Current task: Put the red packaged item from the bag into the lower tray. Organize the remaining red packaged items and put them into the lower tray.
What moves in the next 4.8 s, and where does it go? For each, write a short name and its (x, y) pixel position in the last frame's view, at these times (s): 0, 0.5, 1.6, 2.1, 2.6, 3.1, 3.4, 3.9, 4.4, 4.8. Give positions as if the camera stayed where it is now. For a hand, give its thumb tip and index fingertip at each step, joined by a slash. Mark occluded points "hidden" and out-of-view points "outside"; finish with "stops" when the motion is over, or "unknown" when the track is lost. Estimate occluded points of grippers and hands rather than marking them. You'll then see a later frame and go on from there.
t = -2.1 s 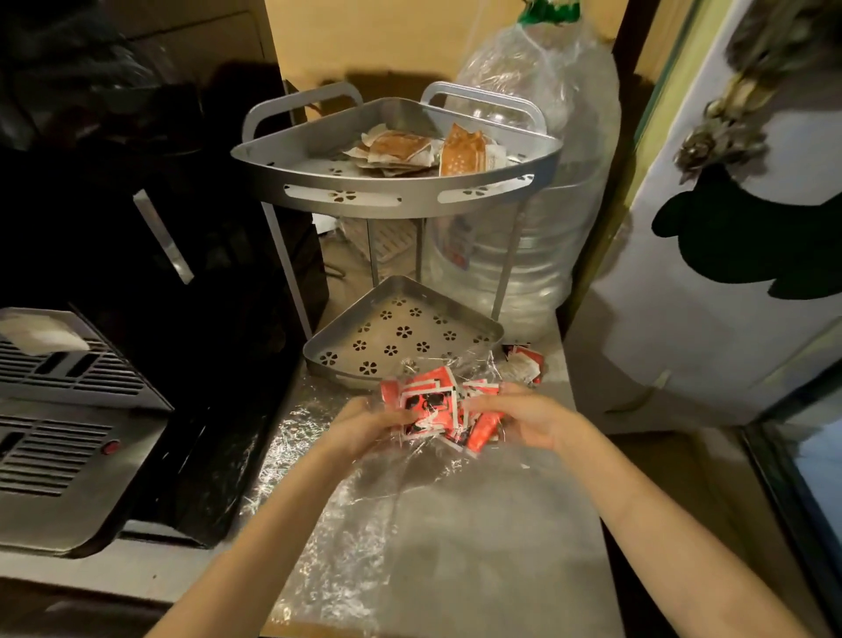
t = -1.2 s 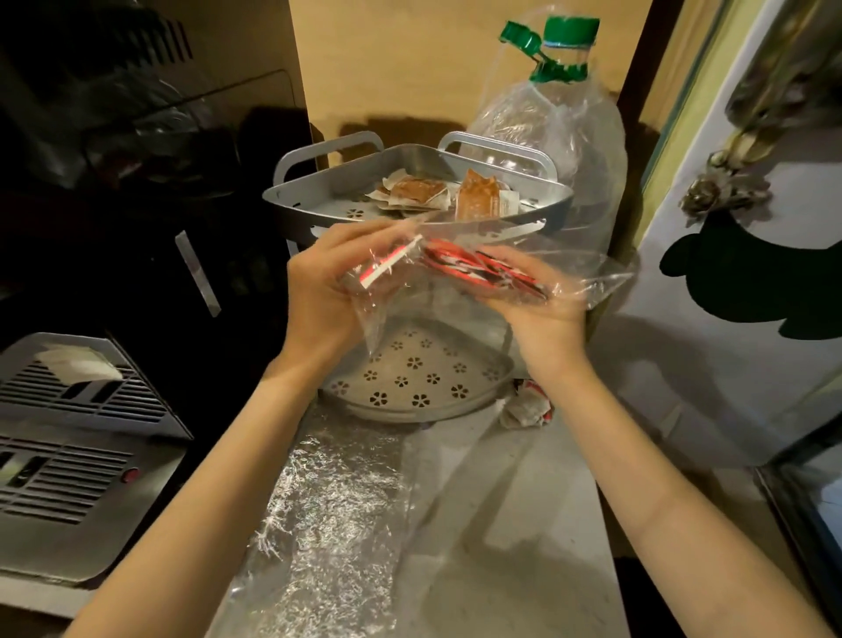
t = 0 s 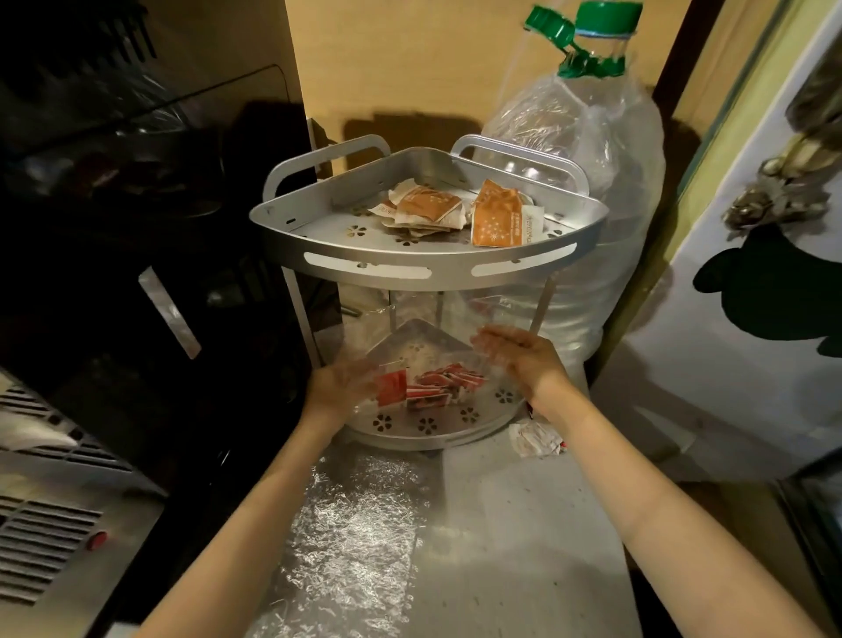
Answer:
clear plastic bag: (424, 362) (426, 358) (427, 339) (442, 343) (477, 413) (497, 509) (481, 542) (412, 510) (383, 530) (353, 593)
left hand: (377, 378)/(376, 359) (372, 365)/(367, 356) (350, 364)/(351, 354) (342, 352)/(339, 342) (359, 356)/(353, 334) (344, 442)/(368, 439) (348, 497)/(365, 488) (305, 528)/(293, 481) (324, 622)/(307, 579) (329, 572)/(338, 578)
right hand: (476, 341)/(476, 331) (483, 372)/(482, 365) (482, 367)/(485, 350) (510, 346)/(510, 340) (560, 351)/(552, 333) (583, 414)/(562, 399) (583, 446)/(538, 446) (513, 417)/(496, 415) (463, 430)/(445, 394) (415, 433)/(401, 413)

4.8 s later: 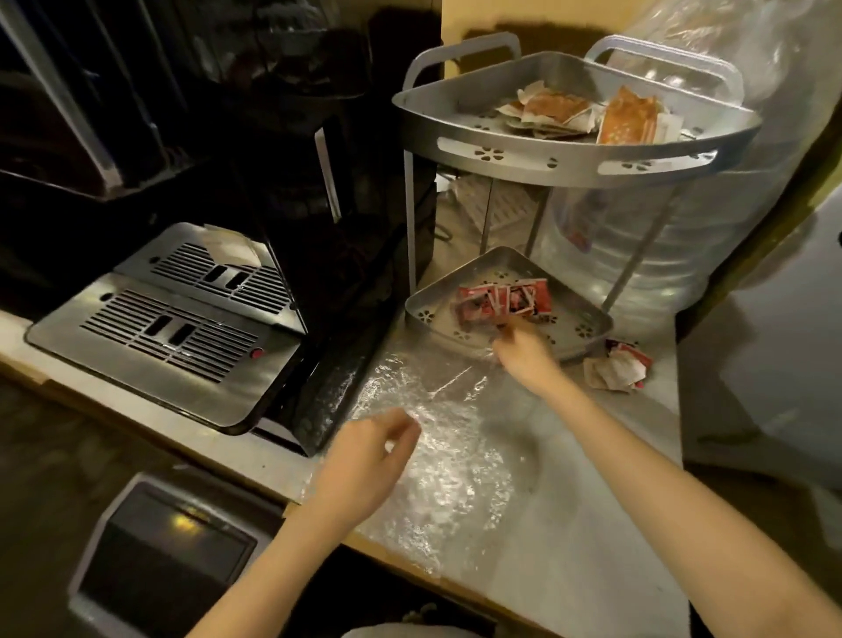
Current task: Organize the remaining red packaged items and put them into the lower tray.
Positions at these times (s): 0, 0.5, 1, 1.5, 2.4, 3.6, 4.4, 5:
clear plastic bag: (441, 434) (417, 472) (437, 462) (479, 374) stops
crinkled clear plastic bag: (421, 480) (398, 479) (421, 466) (470, 373) stops
orange and white sachet: (608, 374) (608, 374) (608, 374) (608, 374) (610, 374) (539, 86) (524, 127) (524, 127)
orange and white sachet: (624, 370) (624, 370) (624, 370) (624, 370) (626, 377) (603, 78) (580, 138) (580, 138)
left hand: (417, 423)/(421, 433) (439, 404)/(432, 364) (448, 404)/(437, 367) (555, 379)/(542, 375) (614, 392)/(607, 363) (531, 59)/(547, 50) (749, 124)/(789, 86) (631, 373)/(639, 361)
right hand: (495, 342)/(484, 324) (439, 397)/(444, 386) (450, 397)/(454, 368) (593, 385)/(595, 352) (617, 387)/(619, 378) (616, 79)/(604, 76) (719, 136)/(715, 80) (660, 351)/(665, 328)

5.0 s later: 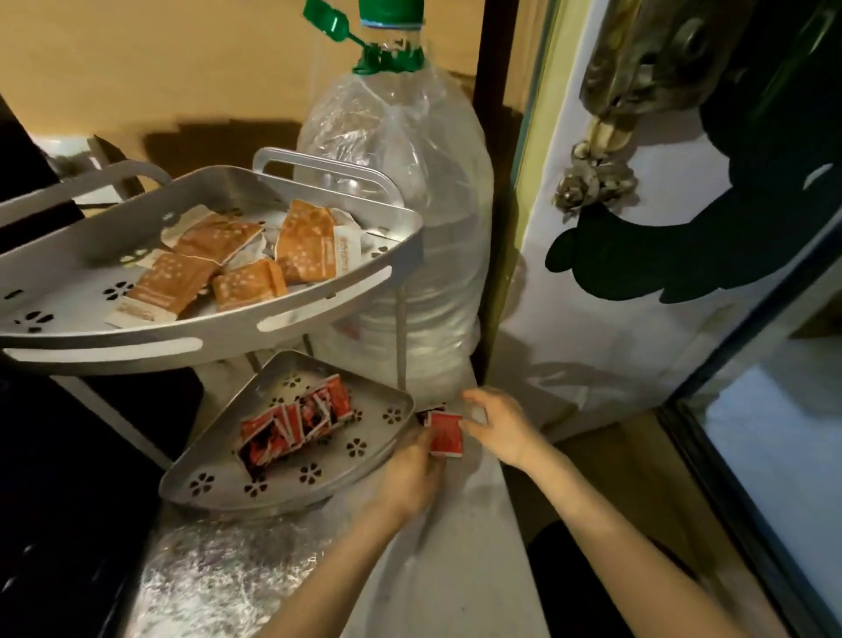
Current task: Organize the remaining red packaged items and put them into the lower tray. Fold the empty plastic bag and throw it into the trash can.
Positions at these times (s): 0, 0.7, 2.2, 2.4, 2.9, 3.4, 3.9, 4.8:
clear plastic bag: (243, 572) (243, 572) (243, 572) (243, 572) outside outside outside outside
crinkled clear plastic bag: (230, 579) (230, 579) (230, 579) (230, 579) outside outside outside outside
single red packet: (446, 433) (448, 432) (322, 456) stops
left hand: (442, 452)/(447, 432) (451, 452)/(451, 427) (271, 450)/(269, 444) (232, 497)/(229, 469) outside/(135, 606) outside/(184, 600) outside/(172, 611) (187, 636)/(205, 609)
right hand: (459, 417)/(457, 388) (443, 429)/(448, 418) (322, 439)/(328, 423) (327, 479)/(331, 439) (285, 636)/(333, 539) (314, 623)/(351, 524) (319, 615)/(351, 527) (330, 619)/(334, 578)

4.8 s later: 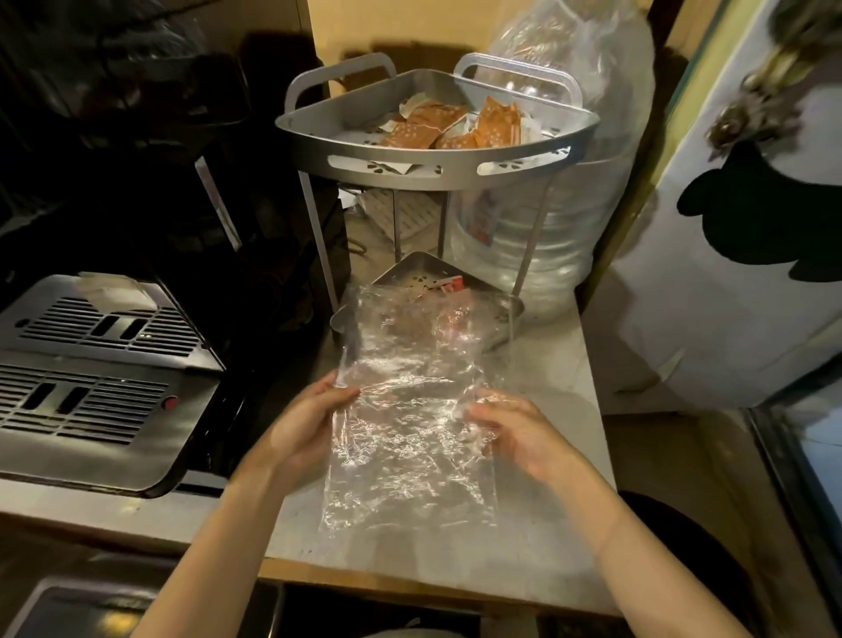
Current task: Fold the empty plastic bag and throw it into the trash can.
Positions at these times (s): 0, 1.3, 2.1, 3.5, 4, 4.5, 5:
clear plastic bag: (412, 414) (479, 473) (463, 403) (394, 511) outside outside outside
crinkled clear plastic bag: (412, 421) (472, 479) (464, 408) (395, 515) outside outside outside
black trash can swing lid: (99, 616) (99, 616) (99, 616) (99, 616) (99, 616) (99, 616) outside
left hand: (369, 394)/(383, 380) (438, 442)/(453, 440) (433, 402)/(434, 407) (327, 548)/(360, 529) outside outside outside
right hand: (462, 414)/(457, 402) (502, 353)/(480, 371) (494, 413)/(501, 398) (407, 482)/(402, 432) outside outside outside

